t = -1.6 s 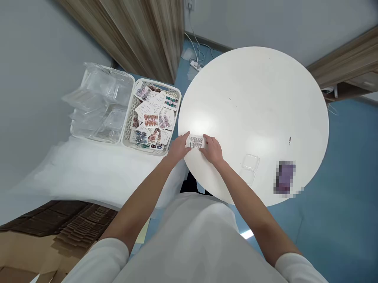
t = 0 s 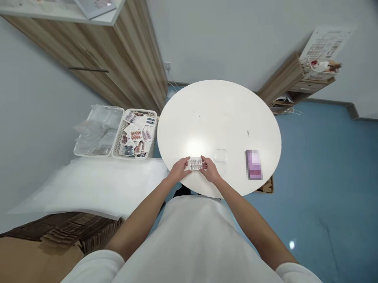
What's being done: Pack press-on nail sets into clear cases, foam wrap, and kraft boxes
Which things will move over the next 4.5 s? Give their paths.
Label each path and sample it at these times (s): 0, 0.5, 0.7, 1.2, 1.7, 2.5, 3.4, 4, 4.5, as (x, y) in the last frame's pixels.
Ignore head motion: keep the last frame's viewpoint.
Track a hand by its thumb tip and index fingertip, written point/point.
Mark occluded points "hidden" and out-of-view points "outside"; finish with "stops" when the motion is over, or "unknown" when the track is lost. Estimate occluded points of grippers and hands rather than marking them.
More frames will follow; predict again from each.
white card of press-on nails: (196, 164) (220, 176) (221, 173) (220, 170) (220, 168) (220, 167) (221, 175) (227, 186) (230, 185)
clear hinged plastic case: (220, 164) (220, 164) (220, 164) (220, 164) (220, 164) (220, 164) (223, 171) (228, 181) (231, 185)
left hand: (191, 171)/(191, 159) (215, 183)/(215, 170) (217, 180)/(217, 168) (215, 175)/(215, 164) (214, 173)/(215, 162) (212, 170)/(207, 164) (216, 177)/(214, 170) (220, 189)/(217, 177) (222, 186)/(221, 176)
right hand: (202, 169)/(200, 156) (225, 183)/(224, 169) (226, 180)/(225, 167) (224, 176)/(223, 164) (224, 175)/(223, 163) (229, 171)/(227, 162) (232, 179)/(229, 170) (238, 179)/(235, 169) (244, 180)/(238, 174)

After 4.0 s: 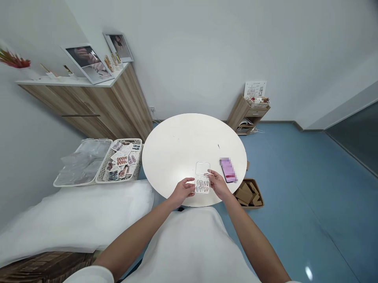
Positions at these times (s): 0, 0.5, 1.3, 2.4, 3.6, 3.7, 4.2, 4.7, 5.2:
white card of press-on nails: (203, 186) (203, 181) (198, 179) (193, 182) (209, 177) (209, 178) (199, 175) (169, 167) (155, 163)
clear hinged plastic case: (203, 180) (203, 181) (198, 179) (193, 182) (209, 177) (209, 178) (199, 175) (169, 167) (155, 162)
left hand: (196, 188)/(195, 180) (196, 183)/(196, 177) (191, 183)/(192, 180) (189, 187)/(190, 187) (206, 188)/(206, 170) (207, 188)/(206, 171) (197, 184)/(195, 168) (166, 175)/(164, 164) (152, 170)/(151, 160)
right hand: (209, 175)/(208, 171) (212, 174)/(208, 172) (204, 182)/(205, 175) (199, 186)/(199, 185) (215, 181)/(215, 175) (215, 184)/(215, 172) (206, 183)/(201, 173) (174, 174)/(173, 165) (158, 167)/(158, 160)

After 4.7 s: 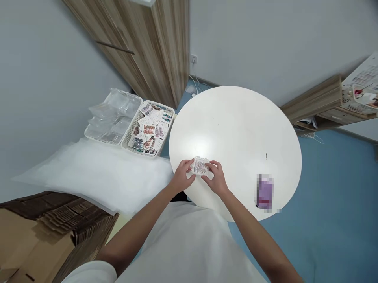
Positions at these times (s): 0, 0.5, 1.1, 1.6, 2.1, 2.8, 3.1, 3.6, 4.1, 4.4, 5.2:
white card of press-on nails: (200, 167) (183, 147) stops
clear hinged plastic case: (200, 167) (183, 146) stops
white foam wrap sheet: hidden hidden hidden hidden hidden (120, 172) (120, 172) (120, 172) (107, 173) (105, 176) (110, 176)
left hand: (194, 175)/(195, 159) (178, 154)/(179, 140) (179, 155)/(177, 140) (180, 180)/(174, 166) (145, 216)/(134, 205) (125, 226)/(122, 215) (125, 208)/(123, 198) (132, 188)/(124, 183) (131, 187)/(123, 183) (130, 191)/(123, 187) (117, 196)/(121, 203)
right hand: (203, 177)/(205, 164) (185, 154)/(187, 144) (184, 155)/(187, 145) (193, 181)/(189, 174) (167, 199)/(161, 187) (141, 199)/(139, 192) (135, 185)/(133, 176) (129, 169)/(130, 161) (124, 165)/(127, 167) (121, 169)/(126, 172) (134, 169)/(140, 166)

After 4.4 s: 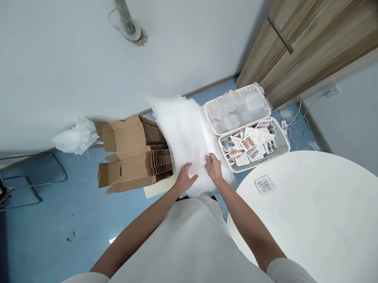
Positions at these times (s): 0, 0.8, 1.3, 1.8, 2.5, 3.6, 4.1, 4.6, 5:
white foam wrap sheet: (189, 145) (191, 147) (189, 146) (190, 144) (188, 151) (187, 179) (240, 233) (259, 248) (258, 253)
left hand: (196, 175)/(192, 164) (189, 171)/(186, 178) (182, 175)/(181, 174) (188, 185)/(184, 173) (190, 187)/(173, 171) (193, 194)/(202, 192) (243, 240)/(244, 232) (253, 244)/(247, 243) (245, 242)/(250, 232)
right hand: (208, 157)/(206, 160) (214, 165)/(216, 164) (208, 176)/(215, 163) (212, 174)/(211, 173) (216, 169)/(214, 166) (233, 272)/(227, 258) outside outside/(265, 276) (272, 268)/(272, 250)

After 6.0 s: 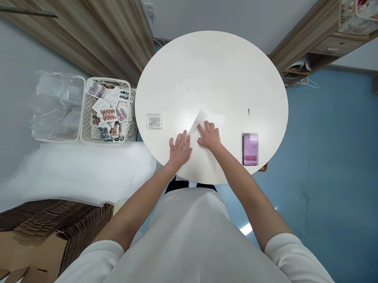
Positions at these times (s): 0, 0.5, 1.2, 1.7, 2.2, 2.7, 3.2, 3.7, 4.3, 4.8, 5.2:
white card of press-on nails: (155, 122) (155, 122) (155, 122) (157, 120) (166, 126) (207, 154) (210, 154) (209, 154) (209, 154) hidden hidden
clear hinged plastic case: (155, 121) (155, 121) (155, 121) (156, 120) (166, 126) (207, 153) stops
white foam wrap sheet: (202, 145) (205, 140) (207, 138) stops
left hand: (190, 149)/(192, 136) (196, 144)/(192, 131) (198, 153)/(192, 137) (159, 133)/(153, 115) (167, 135)/(165, 120) (207, 162)/(207, 148) (211, 165)/(208, 146) (201, 173)/(201, 166) (196, 165)/(197, 166) (195, 151)/(193, 150) (197, 154)/(202, 150)
right hand: (199, 138)/(200, 126) (208, 132)/(209, 116) (215, 144)/(216, 129) (218, 172)/(219, 159) (214, 171)/(222, 160) (225, 172)/(227, 160) (219, 173)/(217, 166) (220, 164)/(219, 166) (222, 167)/(220, 167) (222, 153)/(221, 155) (221, 158)/(214, 155)

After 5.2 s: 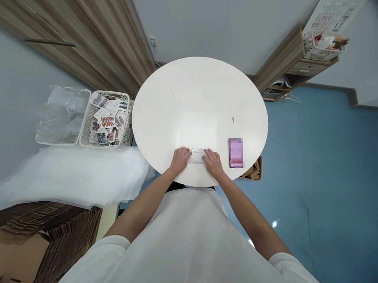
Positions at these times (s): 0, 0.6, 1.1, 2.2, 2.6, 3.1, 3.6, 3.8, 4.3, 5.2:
clear hinged plastic case: (197, 154) (197, 164) hidden hidden hidden hidden hidden hidden hidden hidden
white foam wrap sheet: (198, 141) (197, 152) (197, 151) (196, 149) (196, 149) (196, 152) (193, 150) (198, 150) (194, 149) (191, 149)
left hand: (186, 157)/(192, 153) (192, 173)/(193, 165) (193, 167)/(192, 165) (183, 155)/(182, 151) (191, 167)/(194, 156) (193, 163)/(194, 160) (181, 151)/(181, 143) (190, 160)/(196, 149) (198, 166)/(197, 154) (194, 155)/(192, 156)
right hand: (209, 161)/(203, 159) (201, 173)/(201, 167) (202, 168)/(202, 165) (211, 155)/(211, 150) (201, 166)/(199, 159) (201, 164)/(200, 159) (204, 151)/(208, 145) (206, 153)/(215, 143) (205, 149)/(205, 150) (200, 158)/(198, 151)

